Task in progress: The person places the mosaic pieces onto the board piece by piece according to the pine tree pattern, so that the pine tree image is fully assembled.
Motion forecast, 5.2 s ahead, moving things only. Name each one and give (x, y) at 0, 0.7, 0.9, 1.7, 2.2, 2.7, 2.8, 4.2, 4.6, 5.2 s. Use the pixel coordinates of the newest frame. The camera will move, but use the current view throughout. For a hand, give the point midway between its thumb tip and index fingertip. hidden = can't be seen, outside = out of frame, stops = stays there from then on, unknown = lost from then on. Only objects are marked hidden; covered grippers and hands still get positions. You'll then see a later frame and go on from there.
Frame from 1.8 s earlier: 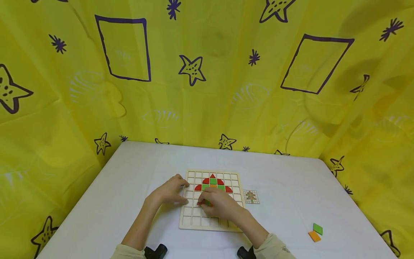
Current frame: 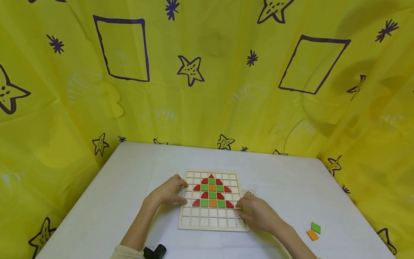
green square mosaic piece: (316, 228) (316, 228) (316, 228) (316, 226) (316, 226) (312, 223) (309, 220) (252, 211) (238, 212) (219, 212)
right hand: (241, 212) (267, 210) (276, 211) (308, 221) (316, 228) (313, 225) (309, 223) (254, 213) (240, 214) (222, 215)

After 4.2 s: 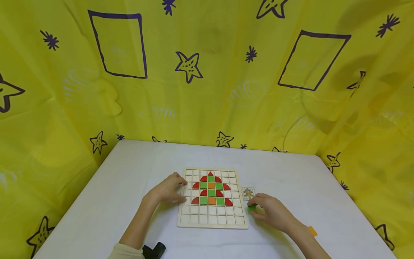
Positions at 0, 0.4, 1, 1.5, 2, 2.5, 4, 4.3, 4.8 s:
green square mosaic piece: (252, 209) (237, 210) (218, 210) (212, 210) stops
right hand: (254, 210) (239, 212) (221, 213) (214, 215) (230, 210) (249, 210) (300, 227) (307, 232) (310, 234)

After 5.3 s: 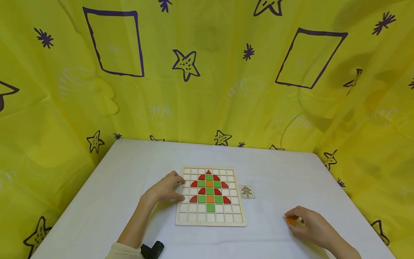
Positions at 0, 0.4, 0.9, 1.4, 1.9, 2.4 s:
orange square mosaic piece: (290, 220) (269, 215) (247, 212) (222, 215) (214, 215) (211, 216)
right hand: (290, 225) (269, 218) (248, 215) (223, 217) (215, 218) (213, 218)

